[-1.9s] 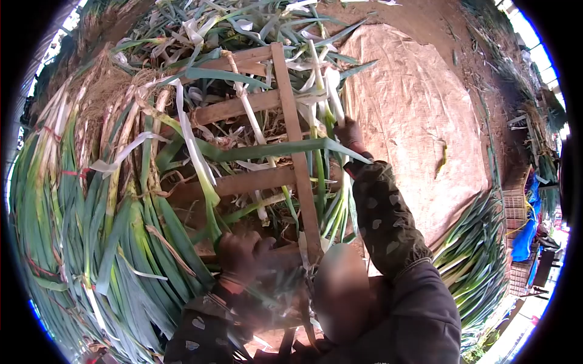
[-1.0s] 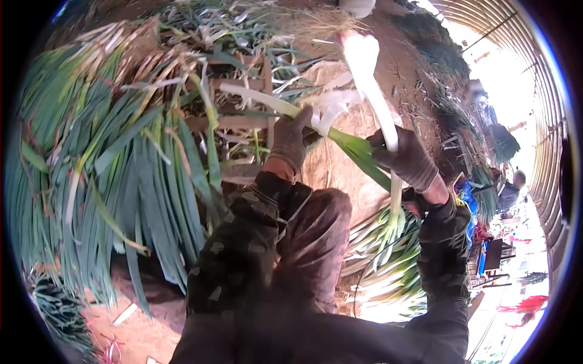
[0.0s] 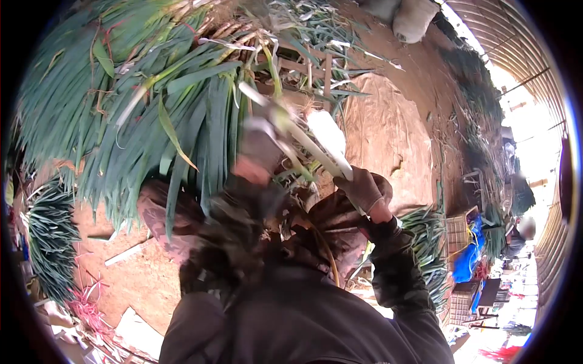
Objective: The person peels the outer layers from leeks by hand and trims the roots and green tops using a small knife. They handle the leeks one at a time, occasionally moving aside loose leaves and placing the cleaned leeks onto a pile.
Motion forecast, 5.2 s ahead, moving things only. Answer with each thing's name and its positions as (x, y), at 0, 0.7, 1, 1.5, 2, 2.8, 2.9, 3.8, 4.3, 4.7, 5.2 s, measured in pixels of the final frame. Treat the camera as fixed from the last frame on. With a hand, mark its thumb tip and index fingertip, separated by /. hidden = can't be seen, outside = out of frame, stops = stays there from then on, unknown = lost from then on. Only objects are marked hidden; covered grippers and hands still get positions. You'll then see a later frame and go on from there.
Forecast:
thick peeled leek with roots: (344, 167) (341, 185) (357, 193) (393, 203) (384, 221) (358, 126) (323, 139) (324, 156) (449, 235) (373, 329) hidden
slender peeled leek: (319, 155) (338, 183) (345, 189) (375, 191) (358, 207) (299, 116) (282, 134) (308, 152) (434, 228) (373, 322) hidden
left hand: (285, 122)/(283, 110) (321, 160)/(313, 142) (299, 151)/(294, 146) (321, 138)/(296, 101) (264, 104)/(259, 100) (293, 186)/(297, 192) (289, 179)/(291, 190) (313, 199)/(311, 201) (471, 223)/(474, 199) (340, 177)/(336, 158) (296, 146)/(291, 130)
right hand: (335, 180)/(338, 176) (342, 192)/(346, 185) (354, 193)/(357, 185) (381, 203)/(382, 207) (370, 228)/(375, 225) (348, 116)/(344, 107) (318, 135)/(313, 127) (316, 217)/(316, 204) (414, 290)/(430, 287) (358, 333)/(358, 339) (418, 254)/(420, 252)

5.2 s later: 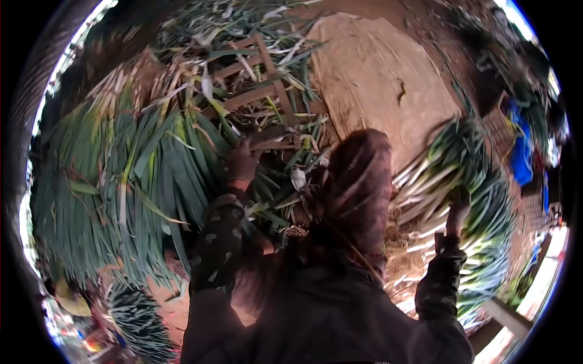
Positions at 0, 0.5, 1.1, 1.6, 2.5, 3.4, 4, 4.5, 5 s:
thin limp leek: hidden (260, 74) (249, 26) (268, 123) hidden hidden hidden hidden hidden
bunch of unpeeled leeks: (182, 150) (182, 150) (182, 150) (182, 150) (182, 150) (182, 150) (190, 153) (194, 143) (226, 160)
left hand: (261, 149)/(249, 137) (251, 123)/(245, 126) (250, 123)/(244, 128) (249, 122)/(250, 122) (209, 148)/(203, 145) (257, 203)/(259, 203) (190, 183)/(165, 178) (200, 159)/(194, 157) (213, 207)/(208, 202)
right hand: (457, 189)/(459, 184) (250, 74)/(253, 74) (244, 3)/(241, 9) (255, 114)/(259, 115) (308, 229)/(307, 230) (249, 188)/(254, 189) (233, 192)/(243, 184) (209, 177)/(207, 177) (270, 196)/(272, 200)

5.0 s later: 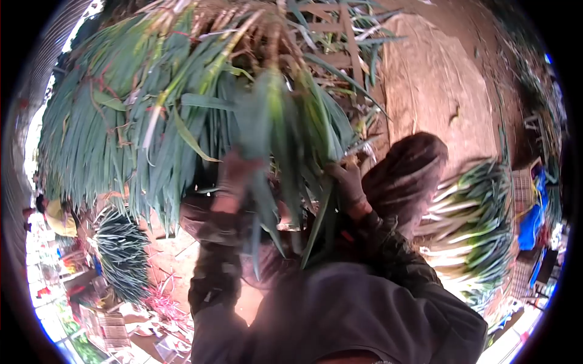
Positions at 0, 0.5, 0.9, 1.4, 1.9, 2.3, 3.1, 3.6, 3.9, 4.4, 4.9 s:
knife-like peeling tool with hose: hidden hidden hidden (358, 188) (333, 146) (326, 147) (310, 148) (313, 144) (313, 142) (307, 134) (302, 103)
bunch of unpeeled leeks: (287, 114) (274, 129) (267, 113) stops
left hand: (262, 159)/(255, 152) (325, 171)/(324, 150) (301, 174)/(305, 169) (301, 172)/(308, 169) (328, 169)/(329, 153) (281, 155)/(283, 147) (317, 151)/(314, 144) (300, 137)/(289, 133) (304, 135)/(287, 129) (306, 135)/(287, 127) (305, 136)/(290, 125)
right hand: (328, 166)/(326, 171) (317, 218)/(325, 211) (352, 195)/(356, 187) (371, 214)/(365, 195) (345, 199)/(346, 186) (372, 266)/(369, 254) (315, 183)/(321, 163) (322, 172)/(324, 154) (321, 169)/(320, 149) (316, 159)/(319, 141) (308, 121)/(315, 108)

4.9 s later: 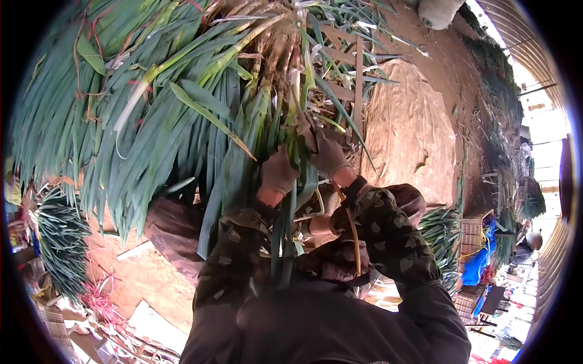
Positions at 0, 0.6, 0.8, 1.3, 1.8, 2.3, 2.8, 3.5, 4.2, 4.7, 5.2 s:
knife-like peeling tool with hose: (306, 129) (308, 82) (314, 88) (332, 105) (355, 188) (349, 197) (346, 169) (348, 111) (319, 174) (320, 197) (303, 149)
thick leek with green leaves: (292, 118) (296, 119) (303, 122) (339, 137) (338, 129) (336, 134) (333, 132) (334, 135) (333, 129) stops
thin leek with green leaves: hidden (279, 121) (279, 121) (279, 121) (279, 121) (279, 121) (279, 121) (279, 121) (289, 127) (293, 133) (288, 133)
left hand: (299, 164)/(286, 149) (301, 170)/(287, 148) (307, 176)/(294, 152) (336, 200)/(331, 175) (332, 175)/(328, 161) (328, 175)/(325, 163) (329, 177)/(324, 164) (335, 183)/(327, 165) (295, 151)/(281, 138) (292, 158)/(293, 154) (285, 157)/(288, 160)
right hand: (308, 150)/(318, 138) (308, 99)/(314, 88) (313, 107)/(317, 93) (330, 123)/(334, 107) (351, 218)/(356, 194) (345, 223)/(349, 204) (345, 190)/(350, 175) (344, 129)/(348, 122) (327, 206)/(331, 181) (329, 222)/(331, 199) (315, 179)/(320, 160)

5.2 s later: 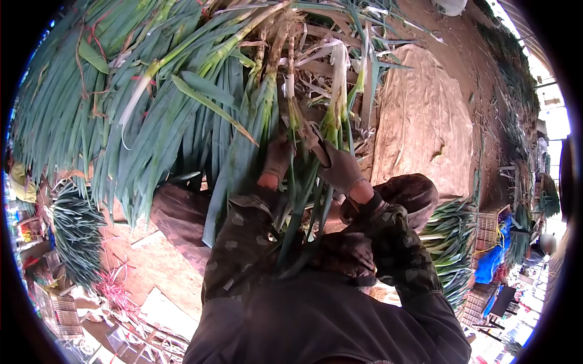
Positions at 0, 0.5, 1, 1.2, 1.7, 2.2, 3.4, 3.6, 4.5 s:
knife-like peeling tool with hose: (308, 135) (304, 92) (320, 77) (300, 110) (305, 136) (322, 170) (311, 112) (311, 98) (353, 154)
thin leek with green leaves: (291, 118) (298, 114) (310, 101) (326, 94) (326, 94) (326, 94) (326, 94) hidden hidden
thick leek with green leaves: (270, 91) (270, 91) (270, 91) (266, 88) (265, 84) (296, 111) (295, 111) (297, 111) (317, 111)
left hand: (291, 144)/(294, 146) (299, 150)/(296, 157) (300, 155)/(295, 151) (265, 127)/(263, 113) (262, 115)/(253, 98) (304, 148)/(296, 126) (291, 134)/(291, 129) (290, 131)/(293, 128) (313, 135)/(321, 140)
right hand: (320, 165)/(325, 146) (310, 114)/(317, 104) (320, 98)/(324, 88) (306, 140)/(309, 123) (309, 173)/(314, 147) (330, 201)/(337, 175) (316, 137)/(322, 117) (314, 121)/(320, 104) (353, 186)/(361, 155)

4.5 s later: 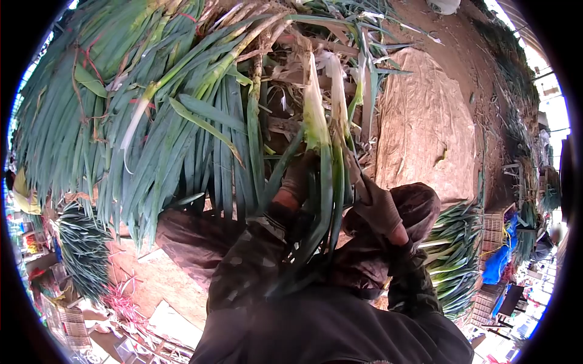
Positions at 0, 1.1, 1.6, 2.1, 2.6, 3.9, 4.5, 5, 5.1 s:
knife-like peeling tool with hose: (353, 171) (290, 139) (305, 189) (328, 154) (345, 155) (311, 208) (301, 170) (296, 121) (295, 113)
thick leek with green leaves: (316, 127) (336, 144) (336, 144) (336, 144) (336, 144) (336, 144) (336, 144) hidden hidden
leek with brownish stalk: (253, 102) (255, 101) (274, 126) (277, 127) (322, 142) (322, 142) (322, 142) hidden hidden
left hand: (313, 153)/(322, 157) (260, 120)/(251, 111) (278, 144)/(280, 141) (283, 148)/(279, 139) outside (278, 149)/(273, 152) (276, 151)/(269, 138) (283, 157)/(276, 135) (283, 158)/(278, 136)
right hand: (354, 204)/(361, 172) (298, 174)/(306, 137) (316, 220)/(323, 182) (333, 187)/(343, 152) (346, 188)/(354, 153) (324, 237)/(333, 204) (314, 201)/(321, 164) (302, 144)/(311, 119) (301, 136)/(308, 113)

